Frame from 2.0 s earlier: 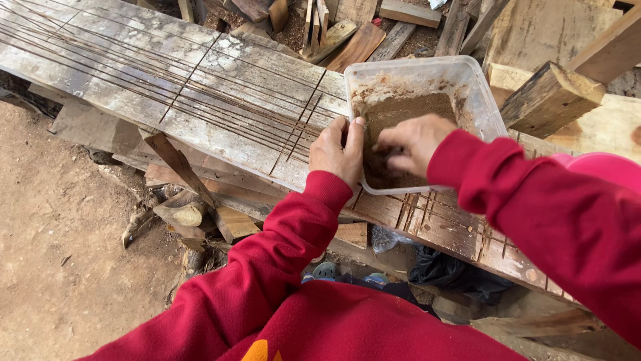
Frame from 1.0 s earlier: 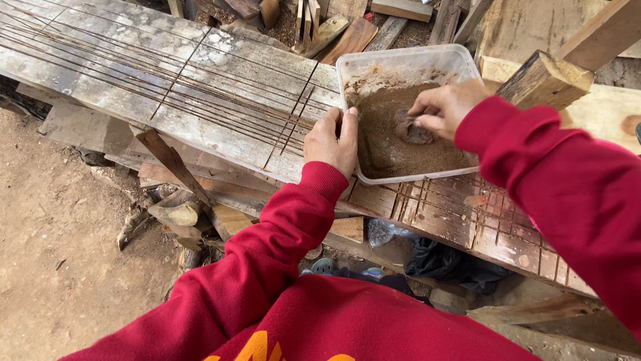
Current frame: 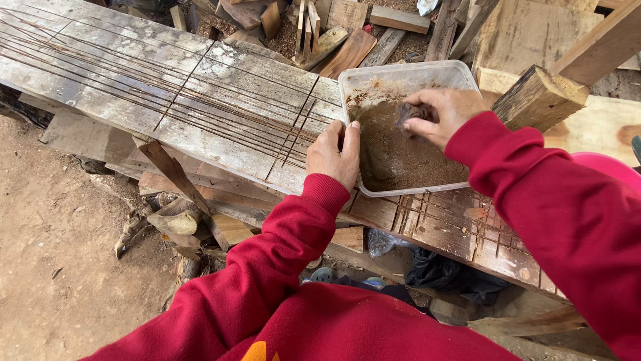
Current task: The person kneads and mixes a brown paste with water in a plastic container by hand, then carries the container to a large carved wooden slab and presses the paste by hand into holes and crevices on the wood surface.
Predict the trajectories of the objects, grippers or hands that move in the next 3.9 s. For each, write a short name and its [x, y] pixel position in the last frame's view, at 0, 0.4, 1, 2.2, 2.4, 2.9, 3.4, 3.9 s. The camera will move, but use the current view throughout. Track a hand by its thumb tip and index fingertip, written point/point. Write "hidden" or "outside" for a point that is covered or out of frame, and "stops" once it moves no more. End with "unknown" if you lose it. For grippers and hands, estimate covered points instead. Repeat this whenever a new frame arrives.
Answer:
lump of brown paste: [412, 117] [405, 128] [406, 123] [386, 141] [381, 147] [379, 170] [424, 174] [443, 139]
left hand: [354, 122]/[346, 142] [354, 122]/[347, 141] [353, 121]/[346, 141] [353, 122]/[346, 141] [352, 122]/[348, 140] [352, 122]/[347, 136] [353, 119]/[349, 129] [353, 120]/[349, 134]
right hand: [408, 131]/[408, 117] [405, 144]/[392, 113] [399, 131]/[392, 118] [385, 143]/[385, 126] [388, 148]/[387, 131] [376, 184]/[376, 165] [430, 176]/[425, 166] [448, 145]/[454, 144]

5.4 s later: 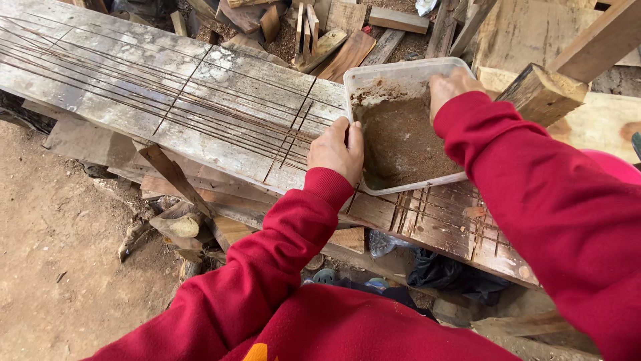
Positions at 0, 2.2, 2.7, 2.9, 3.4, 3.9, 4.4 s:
right hand: [442, 103]/[443, 91] [401, 127]/[393, 117] [401, 127]/[392, 116] [398, 128]/[392, 115] [397, 129]/[387, 119] [396, 122]/[391, 113] [415, 124]/[410, 115]

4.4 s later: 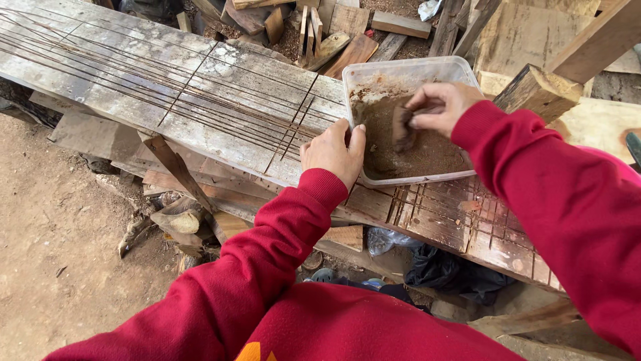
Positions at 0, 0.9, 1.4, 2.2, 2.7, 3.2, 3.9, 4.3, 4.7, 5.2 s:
lump of brown paste: [404, 127] [416, 124] [415, 126] [405, 130] [391, 119] [393, 127] [381, 140] [437, 109] [438, 106] [381, 146]
right hand: [414, 124]/[410, 115] [419, 134]/[421, 120] [415, 125]/[419, 104] [401, 132]/[396, 114] [402, 118]/[390, 99] [401, 123]/[397, 117] [378, 150]/[372, 124] [439, 118]/[437, 101] [435, 114]/[431, 101] [382, 150]/[380, 139]

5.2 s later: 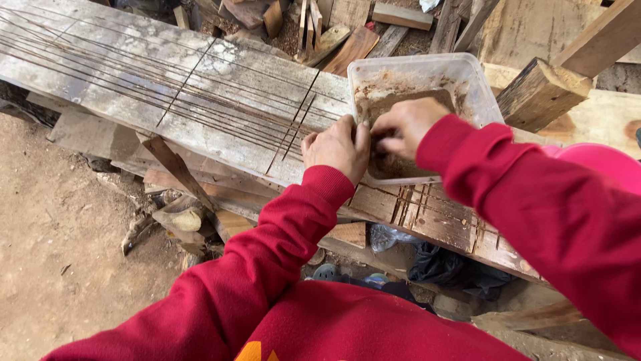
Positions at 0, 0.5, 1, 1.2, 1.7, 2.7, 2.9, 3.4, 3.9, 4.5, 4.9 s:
lump of brown paste: [384, 142] [406, 156] [438, 109] [443, 107] [413, 116] [399, 127] [400, 132] [398, 130] [383, 136] [393, 120] [381, 132]
right hand: [385, 146]/[383, 135] [407, 158]/[405, 145] [454, 98]/[453, 97] [452, 95]/[445, 92] [419, 110]/[406, 110] [403, 128]/[404, 109] [403, 125]/[407, 114] [396, 124]/[396, 102] [375, 144]/[374, 123] [386, 137]/[378, 110] [379, 140]/[378, 125]

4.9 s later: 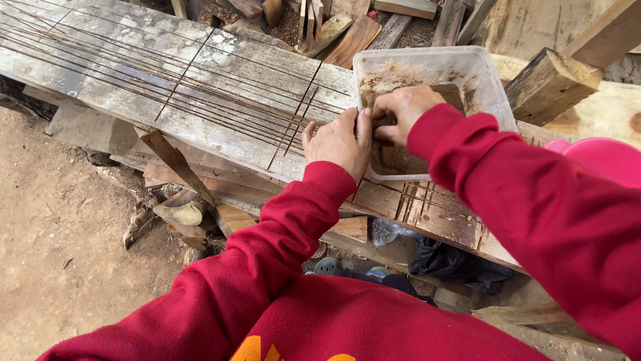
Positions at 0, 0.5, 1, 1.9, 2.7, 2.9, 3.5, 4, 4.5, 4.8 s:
lump of brown paste: [384, 125] [391, 132] [390, 132] [395, 132] [397, 134] [395, 120] [397, 135] [440, 90] [445, 107] [449, 127]
left hand: [365, 111]/[360, 128] [364, 113]/[359, 131] [366, 110]/[359, 127] [367, 110]/[361, 128] [366, 111]/[360, 127] [365, 111]/[360, 127] [366, 113]/[359, 131] [366, 127]/[349, 99] [363, 129]/[353, 99] [361, 129]/[353, 99]
right hand: [381, 133]/[380, 118] [394, 140]/[388, 116] [398, 129]/[392, 117] [386, 148]/[388, 125] [397, 127]/[400, 113] [394, 135]/[388, 106] [397, 145]/[390, 122] [435, 107]/[440, 100] [454, 114]/[456, 109] [449, 131]/[450, 120]

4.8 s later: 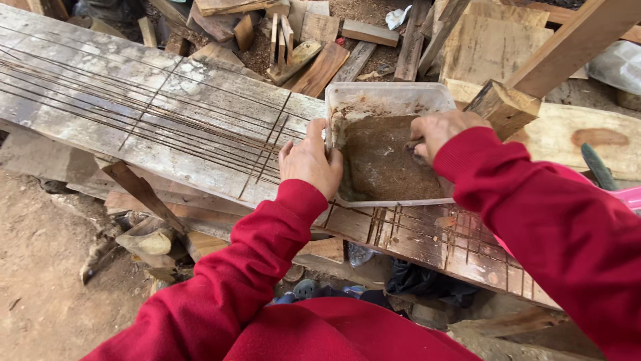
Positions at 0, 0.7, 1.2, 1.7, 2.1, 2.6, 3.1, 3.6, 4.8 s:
lump of brown paste: [415, 148] [379, 127] [352, 152] [370, 151] [361, 137] [358, 147] [365, 136] [358, 144] [356, 139]
right hand: [415, 152]/[416, 141] [384, 125]/[388, 111] [356, 154]/[354, 144] [365, 149]/[372, 130] [366, 149]/[365, 127] [363, 157]/[354, 134] [360, 136]/[356, 118] [354, 145]/[354, 135] [359, 143]/[358, 125]

